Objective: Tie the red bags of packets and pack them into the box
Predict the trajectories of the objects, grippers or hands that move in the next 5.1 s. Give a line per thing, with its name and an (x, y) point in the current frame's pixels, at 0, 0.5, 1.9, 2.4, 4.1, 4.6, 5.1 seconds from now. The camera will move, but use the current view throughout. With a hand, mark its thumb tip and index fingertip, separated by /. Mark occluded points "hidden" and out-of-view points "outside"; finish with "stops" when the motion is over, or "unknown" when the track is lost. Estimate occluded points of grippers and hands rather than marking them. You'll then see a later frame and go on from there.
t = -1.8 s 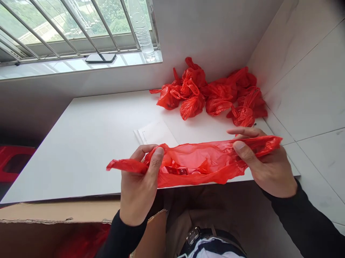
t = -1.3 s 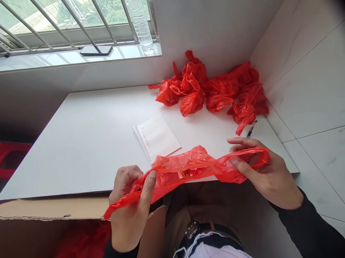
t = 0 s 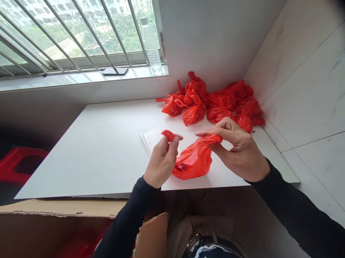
red plastic bag of packets: (193, 162) (194, 171) (185, 166) (184, 169) outside hidden hidden
red plastic bag of packets: (244, 122) (244, 122) (244, 122) (244, 122) hidden (233, 117) (223, 136)
left hand: (181, 141)/(184, 142) (199, 155)/(192, 165) (171, 153)/(182, 144) (166, 166)/(169, 162) (67, 242)/(62, 239) unknown
right hand: (207, 143)/(197, 137) (188, 148)/(179, 145) (182, 140)/(175, 142) (196, 139)/(199, 145) unknown

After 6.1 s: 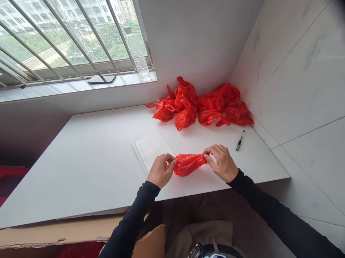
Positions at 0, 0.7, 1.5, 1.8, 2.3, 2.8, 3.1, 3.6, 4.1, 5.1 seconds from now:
red plastic bag of packets: (188, 164) (189, 166) (190, 166) (188, 165) (183, 168) (182, 161) (180, 157) (182, 161) (178, 164) (174, 166)
left hand: (175, 161)/(176, 165) (179, 166)/(183, 159) (179, 162)/(182, 164) (170, 159)/(173, 164) (163, 156)/(166, 159) (159, 149)/(163, 149) (160, 166)/(159, 167) (161, 175)/(160, 164) (164, 161)/(160, 167) (159, 170)/(158, 158)
right hand: (205, 157)/(203, 158) (208, 158)/(207, 157) (211, 157)/(206, 150) (202, 154)/(202, 156) (211, 153)/(213, 154) (212, 140)/(211, 141) (206, 160)/(205, 151) (211, 149)/(212, 146) (203, 163)/(203, 149) (209, 158)/(209, 151)

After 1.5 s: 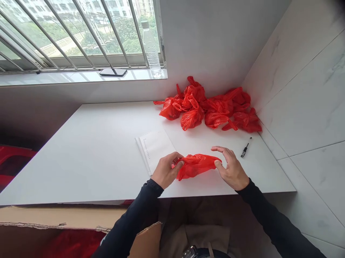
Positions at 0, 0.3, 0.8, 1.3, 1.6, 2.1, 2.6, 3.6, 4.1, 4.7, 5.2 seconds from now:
red plastic bag of packets: (196, 166) (193, 164) (192, 166) (192, 158) (188, 156) (189, 160) (187, 162) (186, 163) (189, 162) (188, 169) (172, 176)
left hand: (183, 161)/(185, 163) (174, 157)/(176, 162) (167, 152)/(170, 157) (166, 146)/(169, 146) (165, 163)/(163, 163) (164, 171)/(163, 160) (168, 158)/(164, 164) (164, 166)/(164, 155) (160, 155)/(165, 152) (193, 158)/(190, 169) (178, 162)/(174, 161)
right hand: (215, 159)/(210, 152) (206, 155)/(206, 157) (216, 155)/(218, 156) (220, 142)/(218, 143) (211, 162)/(211, 152) (217, 150)/(218, 148) (208, 164)/(209, 150) (216, 160)/(216, 153) (224, 156)/(220, 148) (185, 157)/(178, 139) (184, 163)/(178, 158)

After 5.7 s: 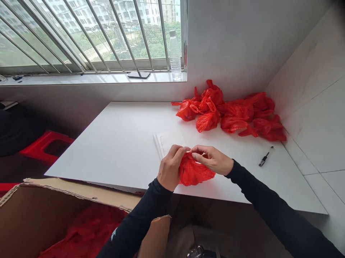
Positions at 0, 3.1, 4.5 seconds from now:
red plastic bag of packets: (233, 123) (216, 150) (210, 164)
left hand: (186, 159)/(193, 152) (185, 155)/(188, 146) (197, 162)/(192, 146)
right hand: (192, 154)/(189, 157) (216, 147)/(217, 149) (224, 160)/(228, 158)

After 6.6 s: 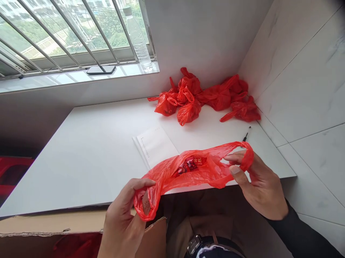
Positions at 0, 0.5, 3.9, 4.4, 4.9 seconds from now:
red plastic bag of packets: (246, 110) hidden (239, 105) (202, 144) (189, 162)
left hand: (154, 197)/(154, 184) (191, 157)/(184, 143) unknown
right hand: (232, 167)/(226, 160) (195, 145)/(192, 141) (236, 112)/(241, 105) (212, 138)/(208, 135) (197, 161)/(193, 150)

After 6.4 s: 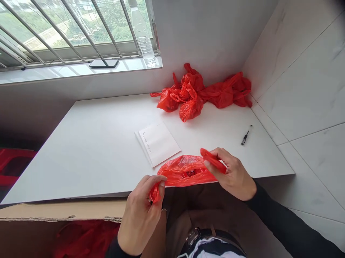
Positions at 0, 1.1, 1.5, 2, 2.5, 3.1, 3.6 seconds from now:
red plastic bag of packets: (186, 171) (191, 181) (191, 169) (189, 169) (186, 171) (186, 171) (186, 175)
left hand: (163, 187)/(167, 183) (172, 188)/(164, 177) (163, 158)/(164, 158) (162, 167)/(156, 157) (152, 177)/(145, 164) (144, 173)/(144, 172) (160, 143)/(167, 141)
right hand: (209, 163)/(210, 163) (225, 181)/(232, 175) (227, 159)/(235, 155) (226, 160)/(230, 153) (225, 157)/(226, 149) (226, 154)/(225, 147) (185, 163)/(183, 151)

